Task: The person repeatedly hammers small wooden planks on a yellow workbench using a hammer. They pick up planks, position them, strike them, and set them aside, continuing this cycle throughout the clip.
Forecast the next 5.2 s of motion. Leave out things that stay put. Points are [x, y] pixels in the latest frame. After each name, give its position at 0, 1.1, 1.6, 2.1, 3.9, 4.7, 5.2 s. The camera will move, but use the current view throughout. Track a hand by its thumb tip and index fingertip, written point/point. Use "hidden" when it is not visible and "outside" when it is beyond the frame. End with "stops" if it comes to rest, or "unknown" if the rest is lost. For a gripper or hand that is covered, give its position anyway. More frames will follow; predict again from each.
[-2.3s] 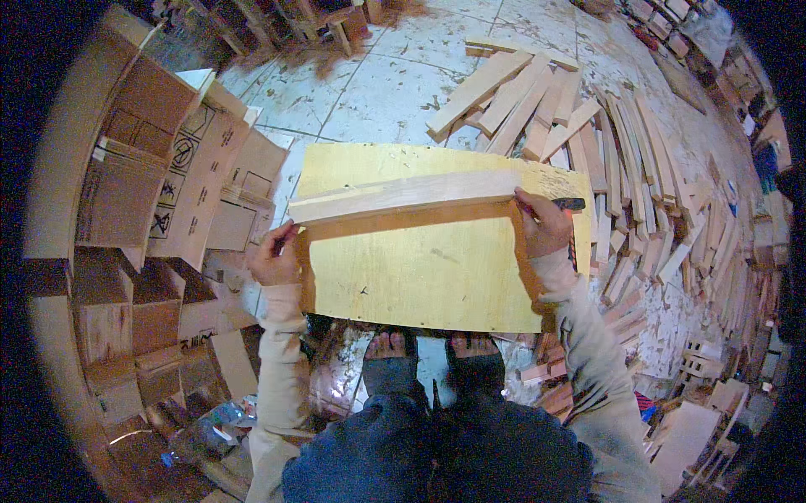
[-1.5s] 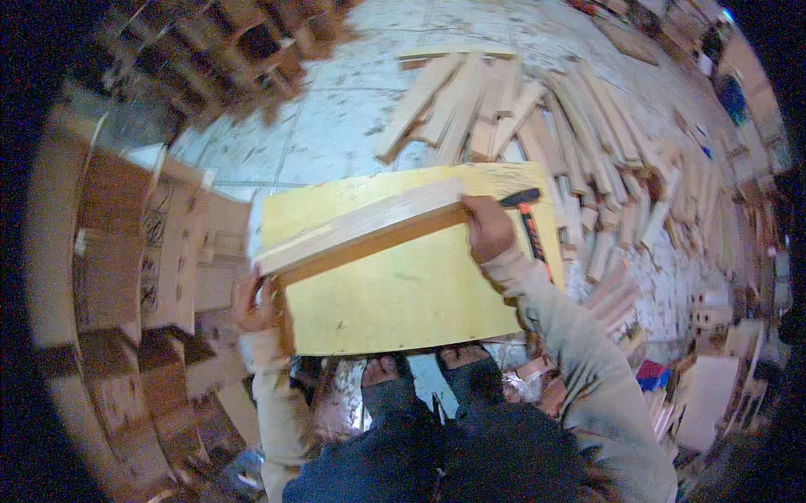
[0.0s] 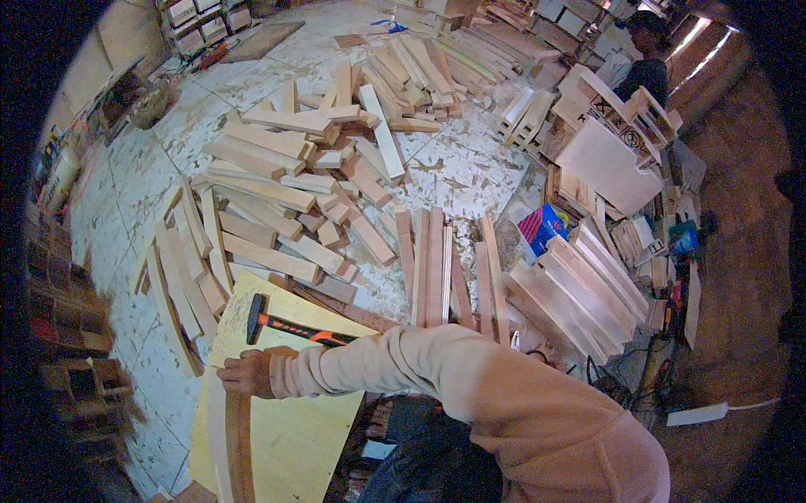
pale layered wooden plank: [230, 446] [230, 442] [230, 442] [229, 442] [212, 450] stops
black and orange hammer: [309, 332] [292, 323] [231, 389] [217, 455] [256, 407] [241, 486] outside
left hand: [239, 453]/[213, 456] [229, 392]/[218, 390] [234, 385]/[212, 389] [221, 402]/[198, 398] outside [226, 499]/[219, 497] [236, 498]/[224, 498]
right hand: [239, 385]/[232, 381] [318, 341]/[323, 307] [286, 389]/[294, 388] [243, 410]/[261, 409] [282, 393]/[309, 399] [268, 474]/[288, 461] outside

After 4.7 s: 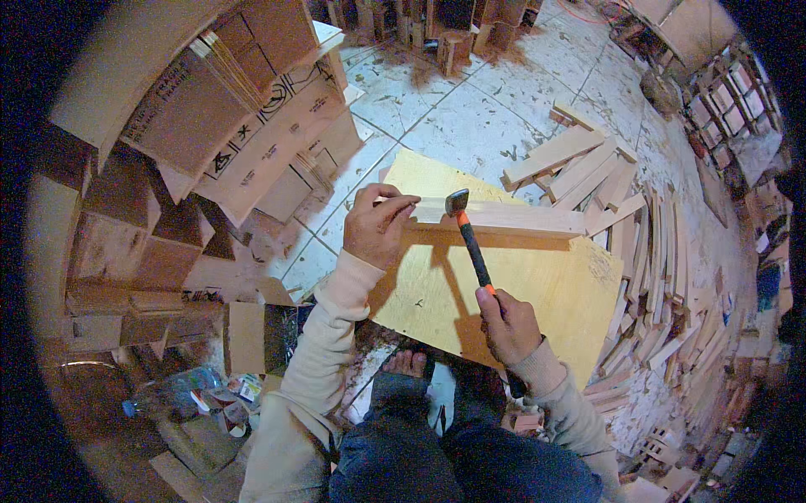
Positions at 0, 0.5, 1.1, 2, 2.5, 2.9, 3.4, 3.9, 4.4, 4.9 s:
pale layered wooden plank: [491, 216] [491, 216] [509, 230] [544, 241] [559, 240] [563, 239] [559, 241] [557, 244] [563, 250] [580, 260]
black and orange hammer: [479, 264] [461, 258] [531, 285] [560, 309] [521, 304] [528, 306] [656, 413] [519, 316] [524, 317] [565, 357]
left hand: [406, 210]/[410, 199] [403, 221]/[402, 203] [427, 253]/[425, 215] [478, 274]/[476, 244] [473, 273]/[475, 242] [470, 276]/[480, 249] [468, 277]/[477, 248] [467, 276]/[458, 225] [469, 277]/[460, 228] [507, 278]/[501, 238]
right hand: [478, 293]/[482, 312] [457, 304]/[460, 311] [526, 320]/[524, 333] [549, 348]/[539, 361] [513, 340]/[517, 335] [526, 341]/[518, 344] [586, 391]/[567, 380] [532, 345]/[528, 348] [511, 351]/[516, 348] [551, 388]/[586, 370]

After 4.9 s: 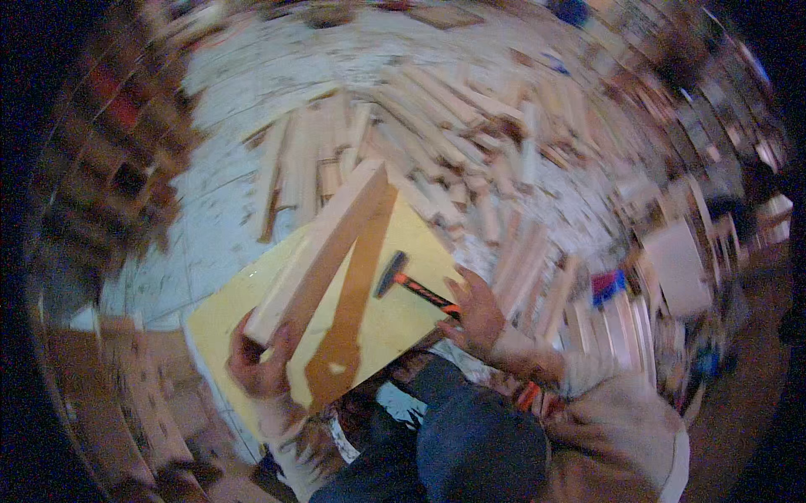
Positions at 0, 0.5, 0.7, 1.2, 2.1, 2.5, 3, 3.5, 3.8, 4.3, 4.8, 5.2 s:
pale layered wooden plank: [317, 249] [611, 270] [660, 288] [656, 311] [656, 311] [656, 311] hidden hidden hidden hidden hidden hidden
black and orange hammer: [426, 293] [400, 287] stops
thin brown wooden strip: hidden [613, 305] [613, 305] [586, 298] [388, 286] [309, 313] [297, 341] [294, 349] [286, 369] [291, 351] [292, 355] [290, 347]
pale flat wooden plank: hidden hidden hidden [430, 129] [430, 129] [408, 131] [382, 133] [252, 302] [252, 354] [256, 352] [263, 356] [263, 348]
left hand: [286, 332]/[258, 313] [350, 323]/[340, 288] [319, 324]/[313, 299] [305, 332]/[302, 313] [331, 336]/[323, 306] [280, 380]/[271, 362] [263, 405]/[246, 399] [242, 412]/[219, 412] [238, 421]/[208, 422] [238, 425]/[233, 424] [250, 421]/[238, 419] [248, 422]/[234, 417]
right hand: [443, 325]/[446, 286] [588, 308]/[605, 281] [642, 333]/[661, 312] [559, 281]/[566, 275] [448, 302]/[437, 291] [421, 190]/[428, 181] [421, 164]/[421, 172] [345, 254]/[351, 268] [320, 287]/[341, 296] [317, 269]/[315, 251] [351, 288]/[339, 277] [347, 276]/[333, 268]

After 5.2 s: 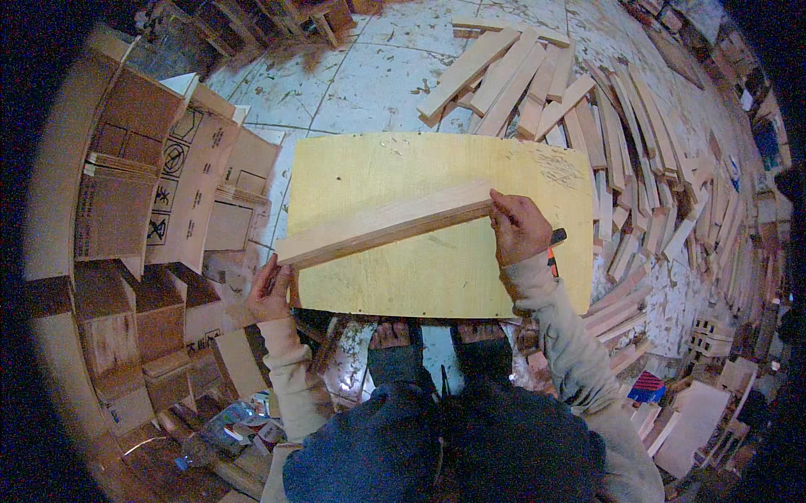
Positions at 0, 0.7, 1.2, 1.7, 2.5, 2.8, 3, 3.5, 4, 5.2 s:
black and orange hammer: [554, 262] [554, 262] [554, 262] [554, 262] [554, 262] [554, 262] [554, 262] [554, 262] [554, 262] [556, 285]
left hand: [286, 271]/[274, 257] [281, 266]/[271, 252] [283, 263]/[273, 251] [284, 263]/[275, 252] [272, 353]/[272, 346] [281, 350]/[280, 341] [266, 353]/[264, 343] [247, 345]/[242, 338] [385, 238]/[386, 228] [474, 204]/[473, 194]
right hand: [501, 210]/[495, 194] [497, 210]/[497, 194] [500, 210]/[497, 194] [494, 210]/[489, 192] [488, 219]/[481, 196] [488, 219]/[480, 196] [486, 219]/[480, 196] [485, 218]/[479, 197] [487, 220]/[479, 197] [557, 310]/[572, 306]

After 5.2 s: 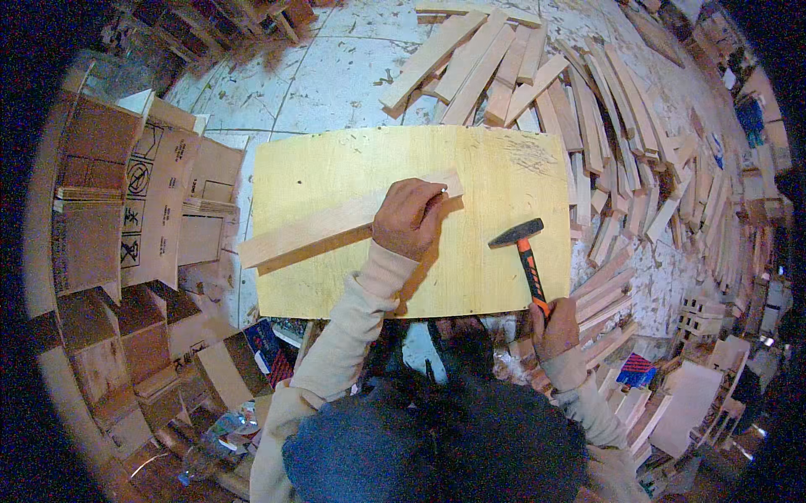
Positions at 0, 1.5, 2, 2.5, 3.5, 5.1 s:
black and orange hammer: [533, 277] [666, 374] [600, 346] [490, 240] [517, 251] [442, 246]
pale flat wooden plank: [351, 216] [345, 219] [343, 221] [341, 219] [365, 197] [365, 197]
left hand: [439, 200]/[438, 189] [419, 216]/[416, 182] [416, 216]/[419, 182] [414, 210]/[413, 177] [404, 238]/[398, 219] [386, 210]/[372, 188]
right hand: [535, 302]/[552, 297] [588, 344]/[560, 354] [531, 301]/[521, 299] [511, 268]/[520, 272] [515, 286]/[509, 305] [460, 287]/[475, 297]

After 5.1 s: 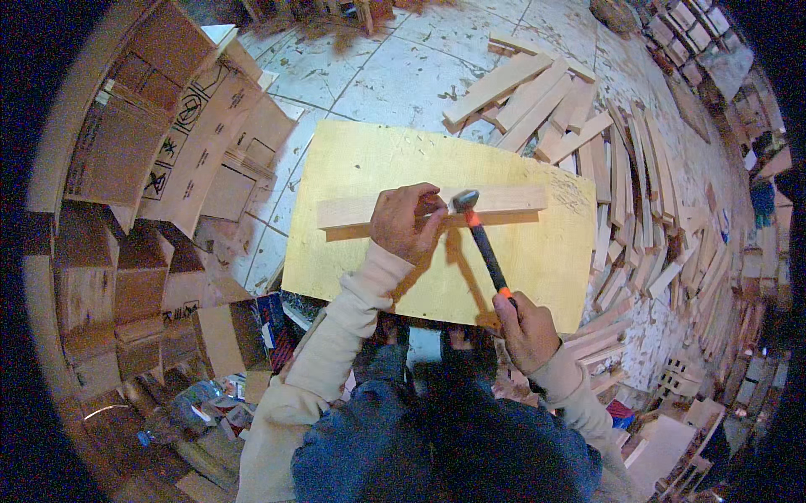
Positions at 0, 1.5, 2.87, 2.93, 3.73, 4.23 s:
black and orange hammer: [489, 258] [509, 272] [452, 254] [448, 255] [489, 256] [679, 388]
pale flat wooden plank: [435, 204] [454, 204] [452, 206] [452, 206] [490, 196] [501, 196]
left hand: [442, 213]/[436, 189] [474, 214]/[471, 208] [364, 228]/[363, 218] [365, 228]/[362, 216] [400, 240]/[395, 204] [417, 236]/[411, 205]
right hand: [499, 298]/[505, 311] [508, 303]/[512, 315] [470, 298]/[474, 308] [458, 305]/[463, 310] [493, 305]/[494, 312] [565, 326]/[558, 331]

